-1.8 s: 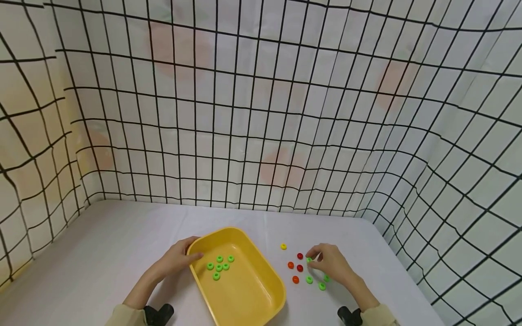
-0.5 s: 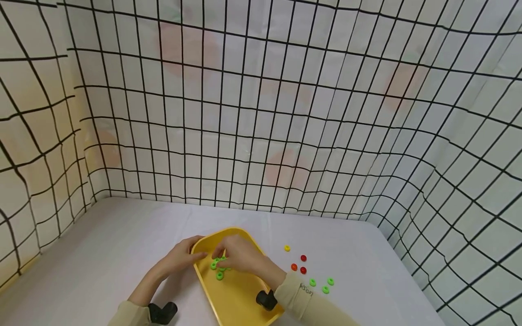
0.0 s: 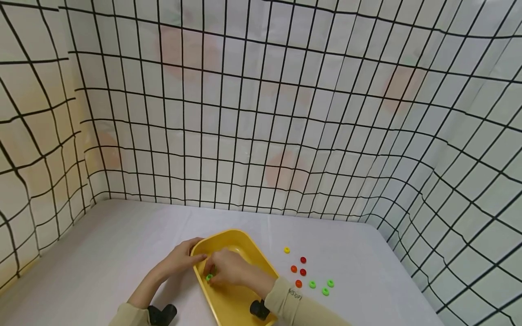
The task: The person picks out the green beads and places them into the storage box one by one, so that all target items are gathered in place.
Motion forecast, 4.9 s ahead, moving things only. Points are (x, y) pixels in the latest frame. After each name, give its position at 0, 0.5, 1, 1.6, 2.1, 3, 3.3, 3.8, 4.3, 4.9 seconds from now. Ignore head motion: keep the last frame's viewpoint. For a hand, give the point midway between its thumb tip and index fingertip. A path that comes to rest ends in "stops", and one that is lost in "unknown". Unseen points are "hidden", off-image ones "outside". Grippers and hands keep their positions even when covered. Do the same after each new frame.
green ring bead: (330, 283) (330, 283) (330, 283) (330, 283) (330, 283) (330, 283) (330, 282) (332, 280) (327, 270) (268, 237)
right hand: (212, 279) (212, 281) (214, 274) (235, 248) (285, 239) (331, 277) (331, 279) (332, 282) (326, 270) (268, 240)

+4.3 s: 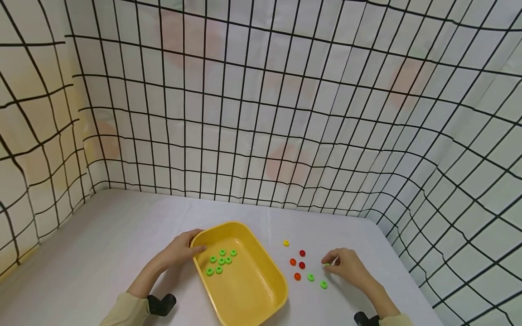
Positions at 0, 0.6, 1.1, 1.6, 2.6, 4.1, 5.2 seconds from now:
green ring bead: (326, 264) (269, 231) (224, 240) (214, 247) stops
right hand: (326, 265) (269, 234) (226, 240) (216, 248) (217, 246) (289, 236) (311, 277)

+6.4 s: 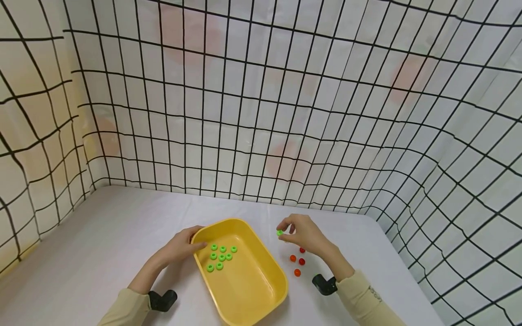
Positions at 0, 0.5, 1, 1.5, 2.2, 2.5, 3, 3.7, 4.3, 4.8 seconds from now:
green ring bead: (280, 233) (231, 233) (208, 245) (204, 252) stops
right hand: (281, 235) (234, 235) (211, 246) (209, 252) (211, 246) (225, 233) (253, 225) (292, 241) (313, 265) (320, 278)

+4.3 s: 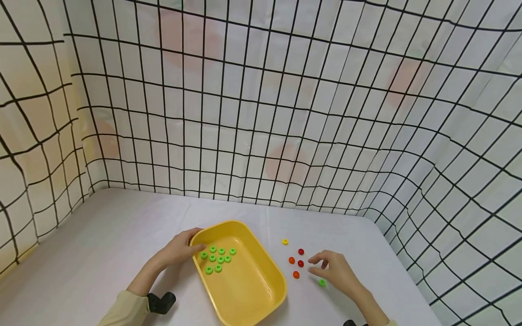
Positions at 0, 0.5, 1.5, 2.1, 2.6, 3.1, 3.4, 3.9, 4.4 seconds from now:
green ring bead: (322, 283) (322, 281) (314, 260) (261, 230) (213, 249) (205, 261) (204, 262) stops
right hand: (312, 266) (318, 279) (314, 259) (261, 233) (216, 251) (205, 265) stops

